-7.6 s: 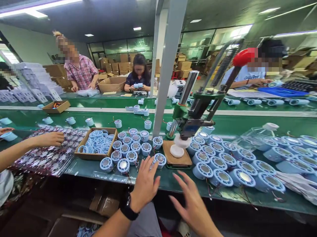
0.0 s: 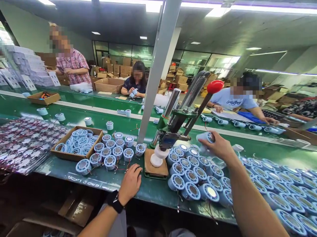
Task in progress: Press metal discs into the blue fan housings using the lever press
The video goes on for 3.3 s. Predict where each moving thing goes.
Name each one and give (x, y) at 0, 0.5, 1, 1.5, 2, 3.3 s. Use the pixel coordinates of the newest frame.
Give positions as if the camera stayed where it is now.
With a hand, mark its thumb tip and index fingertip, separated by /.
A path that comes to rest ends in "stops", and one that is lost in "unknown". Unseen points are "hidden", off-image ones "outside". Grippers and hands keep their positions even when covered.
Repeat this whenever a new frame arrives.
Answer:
blue fan housing: hidden (135, 168) (133, 161) (130, 170) (129, 174) (113, 181)
blue fan housing: hidden hidden (189, 146) (191, 144) (168, 192) (136, 184)
blue fan housing: (140, 149) (140, 149) (140, 149) (140, 149) (140, 149) (131, 152)
left hand: (138, 175)/(143, 169) (122, 183)/(125, 172) (134, 173)/(139, 162) (124, 177)/(136, 173) (126, 184)/(133, 178) (112, 165)/(116, 156)

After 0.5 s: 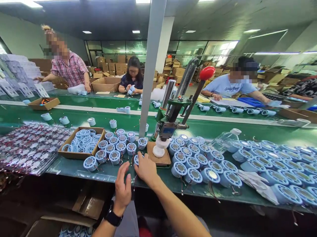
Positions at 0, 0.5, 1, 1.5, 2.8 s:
blue fan housing: (138, 160) (136, 154) (135, 163) (133, 166) (119, 173)
blue fan housing: hidden (188, 135) (191, 134) (171, 178) (141, 174)
blue fan housing: (143, 143) (143, 143) (143, 143) (143, 143) (134, 147)
left hand: (128, 174)/(129, 165) (138, 165)/(142, 155) (129, 170)/(140, 165) (131, 175)/(138, 170) (117, 160)/(120, 152)
right hand: (135, 165)/(137, 154) (188, 147)/(185, 139) (186, 126)/(190, 126) (173, 178)/(170, 165) (133, 151)/(133, 142)

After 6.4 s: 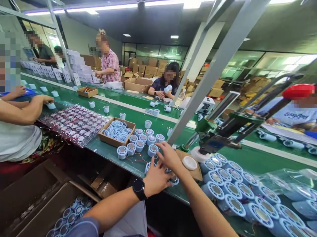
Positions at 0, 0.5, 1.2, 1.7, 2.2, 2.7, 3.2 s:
blue fan housing: (153, 150) (169, 142) (164, 181) hidden hidden hidden hidden
blue fan housing: (122, 152) (123, 153) (146, 179) (160, 166) (159, 168) (163, 171) (163, 169)
left hand: (172, 185)/(174, 173) (130, 154)/(128, 145) (146, 183)/(152, 171) (158, 175)/(162, 158) (161, 129)/(160, 127) (160, 135)/(160, 133) (158, 138)/(168, 138)
right hand: (158, 156)/(156, 149) (166, 142)/(167, 135) (164, 182)/(155, 169) (169, 180)/(161, 160) (161, 176)/(159, 161) (165, 178)/(163, 162) (166, 176)/(164, 161)

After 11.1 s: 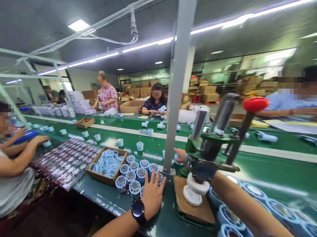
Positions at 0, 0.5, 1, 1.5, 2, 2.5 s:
blue fan housing: hidden hidden hidden (166, 203) outside outside
blue plastic ring cover: hidden hidden hidden outside (168, 222) (168, 215)
left hand: (164, 192)/(165, 177) (125, 162)/(128, 158) (111, 150)/(110, 149) (140, 233)/(144, 228) (166, 214)/(171, 213) (170, 232)/(170, 199)

